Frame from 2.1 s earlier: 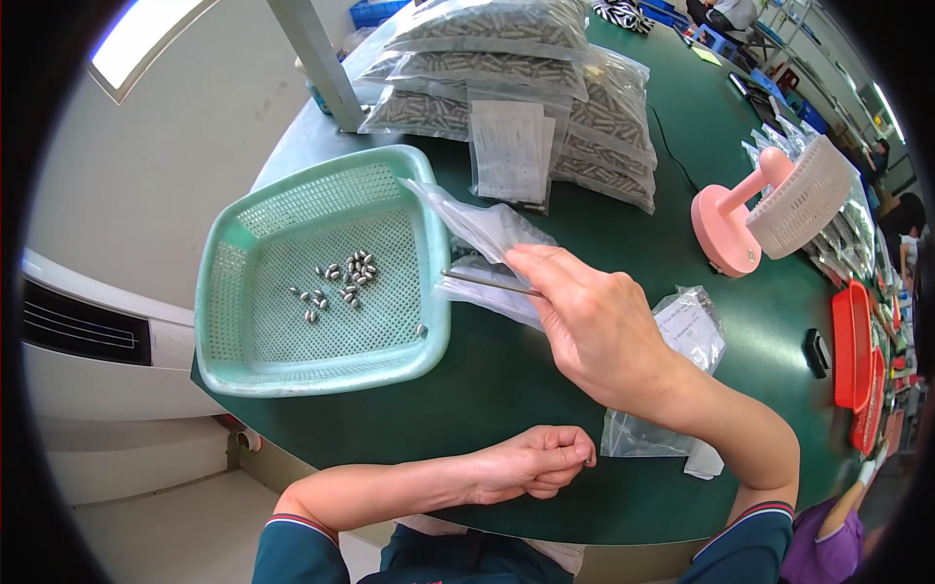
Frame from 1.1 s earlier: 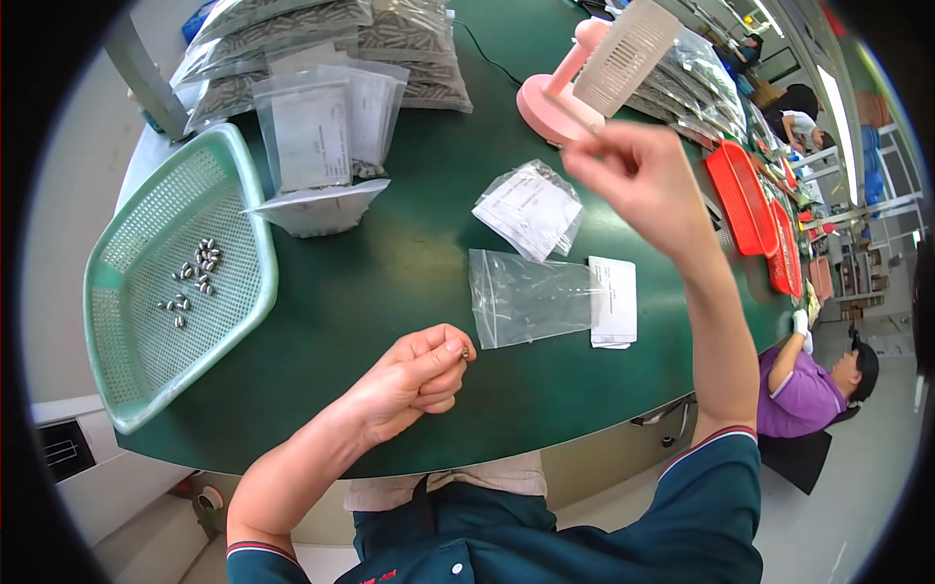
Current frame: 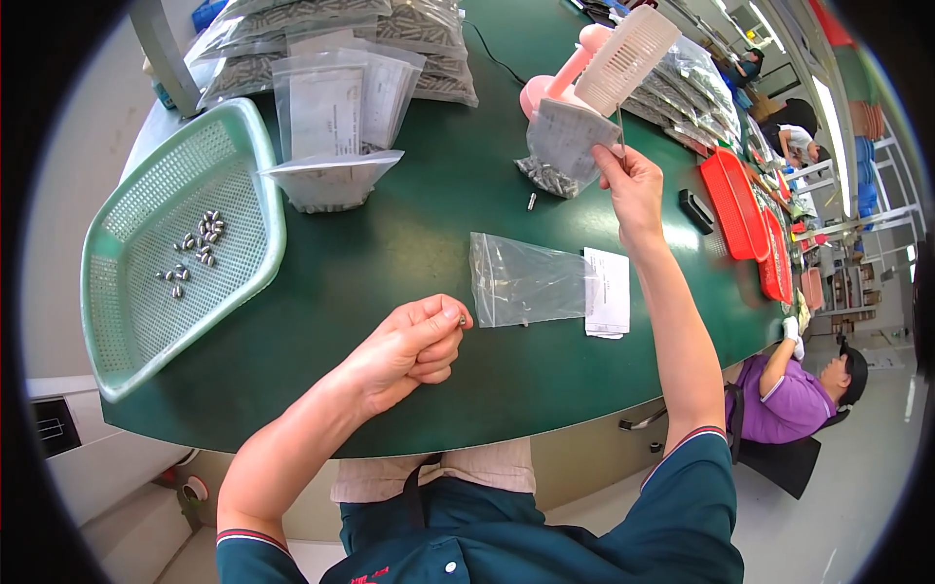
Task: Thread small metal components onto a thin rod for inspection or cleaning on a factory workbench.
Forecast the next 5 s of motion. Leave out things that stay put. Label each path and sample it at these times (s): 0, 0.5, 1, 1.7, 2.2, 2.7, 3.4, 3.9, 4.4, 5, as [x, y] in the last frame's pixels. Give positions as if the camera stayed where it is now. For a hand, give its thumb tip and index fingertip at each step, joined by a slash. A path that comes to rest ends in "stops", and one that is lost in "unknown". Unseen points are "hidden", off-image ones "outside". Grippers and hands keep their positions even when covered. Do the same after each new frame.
thin pointed metal rod: [622, 140] [627, 130] [625, 133] [572, 74] [522, 57] [540, 156] [557, 385] [555, 417] [604, 496] [576, 501]
small labelled bag of metal parts: [565, 147] [567, 141] [567, 145] [510, 91] [455, 76] [456, 95] stops
small metal bead: [462, 321] hidden hidden [465, 321] [462, 318] [461, 317] [515, 383] [514, 439] [512, 475] [512, 478]
right hand: [592, 150]/[587, 155] [596, 142]/[590, 149] [594, 143]/[588, 151] [539, 87]/[533, 97] [496, 72]/[494, 69] [566, 147]/[563, 133] [522, 399]/[530, 387] [538, 431]/[538, 431] [604, 496]/[578, 489] [556, 505]/[547, 494]

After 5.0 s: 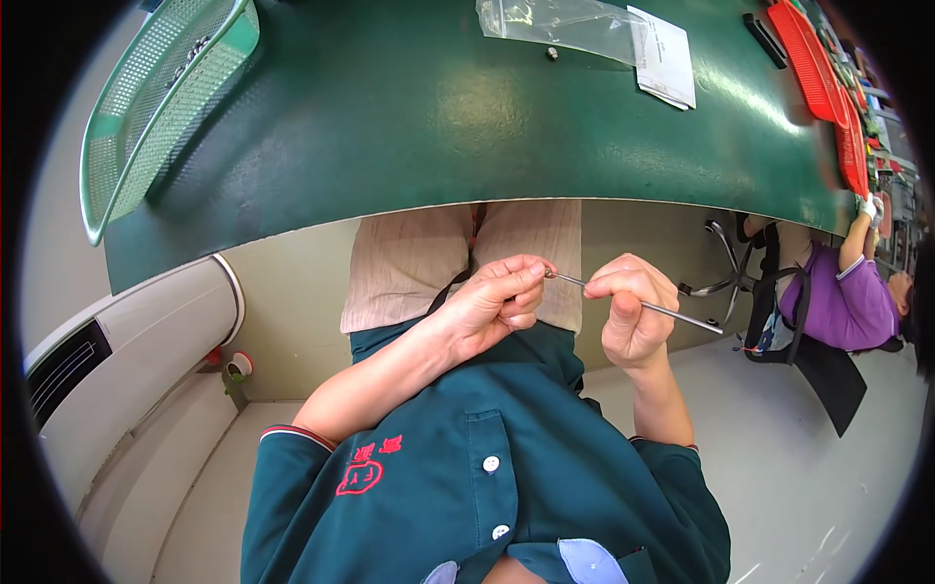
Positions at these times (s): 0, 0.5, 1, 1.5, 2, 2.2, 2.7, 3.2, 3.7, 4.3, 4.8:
thin pointed metal rod: [637, 302] [625, 313] [621, 335] [643, 315] [638, 340] [654, 302] [692, 245] [690, 228] [685, 225] [668, 211] [660, 245]
small metal bead: [551, 273] [524, 267] [515, 247] [516, 248] [514, 237] [515, 229] hidden hidden hidden hidden hidden
left hand: [534, 265]/[545, 275] [508, 252]/[507, 272] [498, 231]/[505, 251] [497, 233]/[504, 249] [499, 227]/[506, 241] [495, 212]/[504, 230] [367, 102]/[354, 101] [378, 99]/[372, 93] [371, 118]/[366, 111] [332, 129]/[331, 130] [443, 255]/[457, 269]
right hand: [609, 298]/[597, 290] [606, 319]/[583, 299] [583, 356]/[573, 304] [609, 351]/[582, 296] [607, 372]/[588, 299] [624, 329]/[590, 279] [706, 245]/[643, 225] [706, 220]/[642, 213] [708, 224]/[646, 216] [691, 213]/[623, 208] [707, 275]/[638, 237]

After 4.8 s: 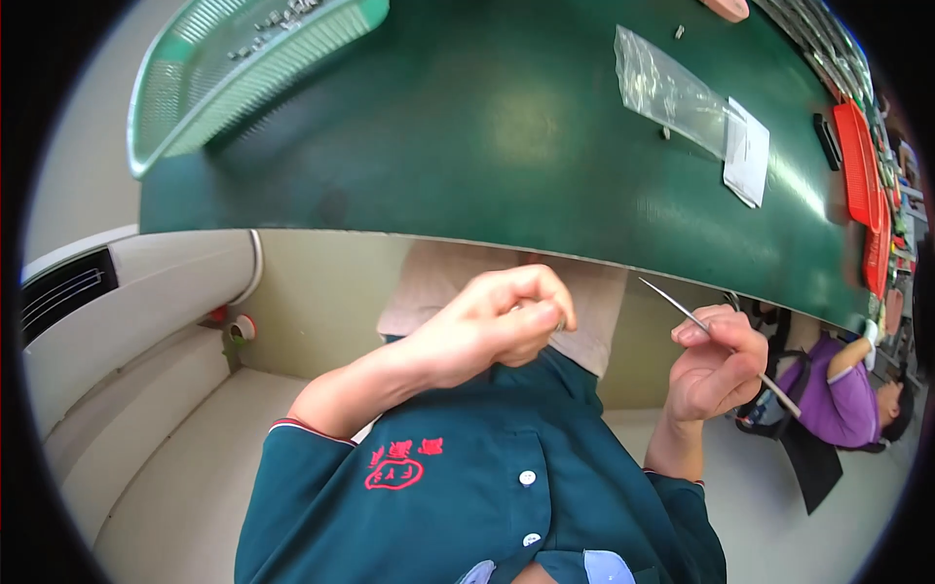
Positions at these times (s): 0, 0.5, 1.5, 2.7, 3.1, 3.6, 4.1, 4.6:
thin pointed metal rod: [722, 340] [648, 365] [629, 361] [718, 346] [708, 317] [694, 325] [672, 337] [659, 344]
small metal bead: hidden [577, 322] [576, 323] [306, 178] [246, 124] [194, 75] hidden hidden
handful of metal beads: hidden hidden hidden hidden hidden hidden [531, 340] [597, 328]
left hand: [548, 305]/[554, 319] [571, 312]/[579, 331] [568, 312]/[576, 330] [306, 182]/[291, 172] [284, 181]/[286, 179] [200, 95]/[180, 76] [564, 274]/[575, 305] [612, 288]/[640, 299]
right hand: [750, 372]/[705, 329] [643, 367]/[628, 353] [597, 346]/[599, 347] [742, 377]/[695, 332] [726, 332]/[677, 306] [700, 323]/[656, 306] [721, 327]/[686, 316] [627, 340]/[638, 326]

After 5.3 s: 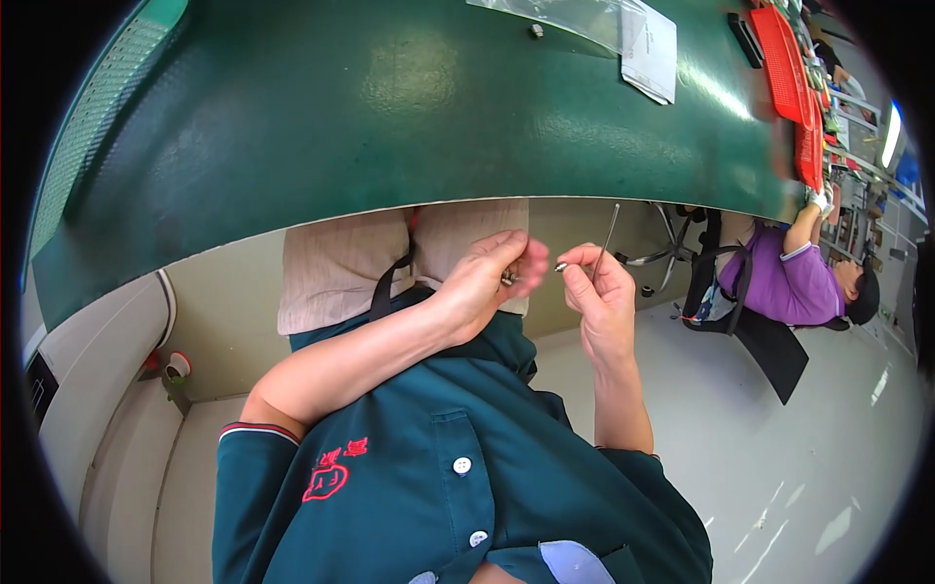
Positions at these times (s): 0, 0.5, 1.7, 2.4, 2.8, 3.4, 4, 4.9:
thin pointed metal rod: [598, 266] [586, 280] [667, 316] [632, 314] [647, 329] [665, 317] [604, 338] [598, 309]
small metal bead: [561, 267] [568, 285] [538, 265] [537, 252] [543, 262] [526, 224] [457, 192] [406, 169]
handful of metal beads: [508, 277] [527, 282] hidden [498, 275] [490, 263] [465, 226] hidden hidden
left hand: [518, 235]/[539, 250] [558, 276]/[559, 303] [526, 265]/[538, 265] [525, 245]/[537, 258] [524, 253]/[537, 260] [501, 211]/[521, 214] [428, 166]/[444, 187] [370, 147]/[382, 173]
right hand: [560, 269]/[559, 263] [574, 284]/[565, 285] [702, 329]/[652, 305] [638, 316]/[604, 300] [656, 356]/[614, 316] [680, 347]/[622, 292] [593, 371]/[562, 288] [606, 320]/[537, 251]

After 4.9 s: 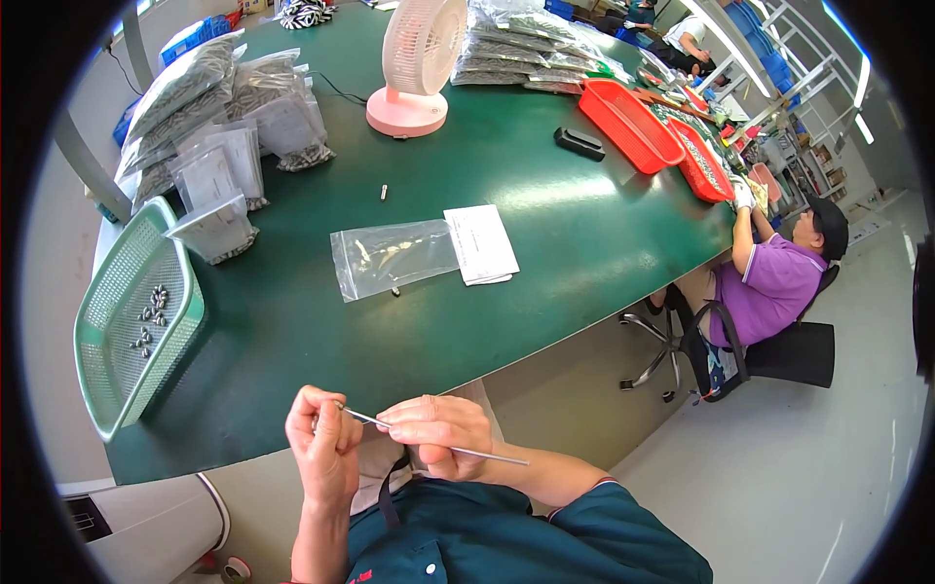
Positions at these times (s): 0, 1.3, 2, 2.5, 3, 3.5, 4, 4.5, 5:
thin pointed metal rod: [431, 442] [429, 359] [430, 355] [505, 404] [530, 437] [521, 433] [168, 329] [316, 366] [522, 425]
small metal bead: [340, 406] hidden hidden [445, 435] [502, 448] [496, 445] [152, 346] hidden hidden
handful of metal beads: hidden hidden hidden hidden hidden [471, 452] [445, 449] [416, 444] [458, 451]
left hand: [321, 400]/[332, 410] [268, 370]/[262, 369] [234, 387]/[236, 391] [436, 429]/[447, 443] [493, 438]/[494, 453] [488, 434]/[494, 448] [434, 424]/[446, 429] [429, 437]/[443, 432] [479, 451]/[493, 445]
right hand: [421, 445]/[395, 426] [431, 349]/[408, 358] [434, 344]/[412, 355] [493, 435]/[484, 418] [504, 450]/[503, 445] [497, 446]/[492, 440] [166, 343]/[161, 342] [323, 419]/[307, 388] [498, 446]/[484, 436]

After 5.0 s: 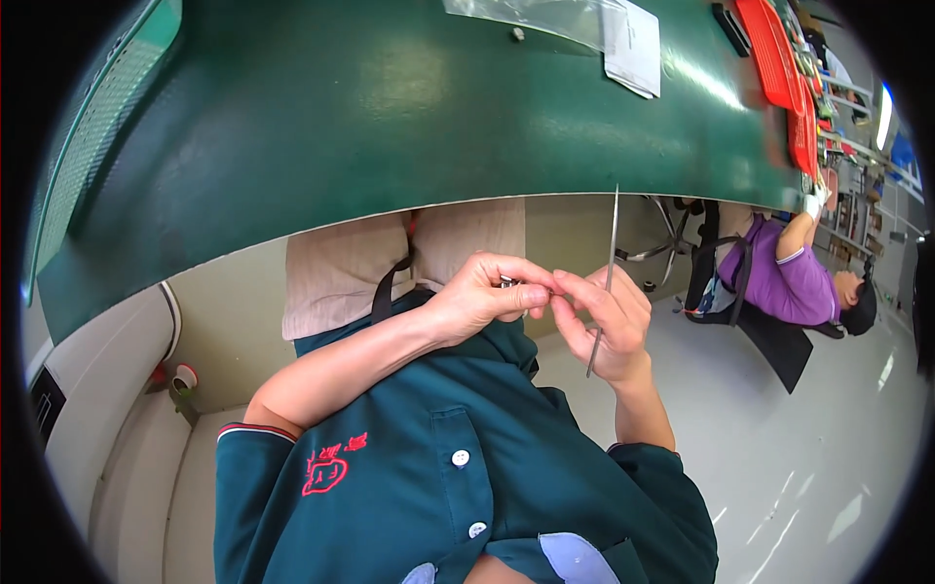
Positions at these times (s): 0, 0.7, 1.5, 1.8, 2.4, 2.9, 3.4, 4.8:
thin pointed metal rod: [608, 282] [607, 291] [612, 292] outside [636, 69] [606, 278] [613, 294] [599, 297]
small metal bead: hidden [562, 295] [564, 293] [299, 85] hidden hidden hidden hidden
left hand: [539, 293]/[555, 289] [554, 290]/[560, 299] [544, 280]/[552, 298] [500, 249]/[509, 252] [490, 229]/[510, 251] [536, 261]/[539, 289] [556, 296]/[561, 301] unknown
right hand: [560, 293]/[560, 278] [557, 299]/[565, 287] [562, 297]/[568, 288] [316, 80]/[272, 39] [465, 130]/[467, 84] [543, 288]/[554, 278] [562, 296]/[573, 288] [556, 299]/[562, 289]

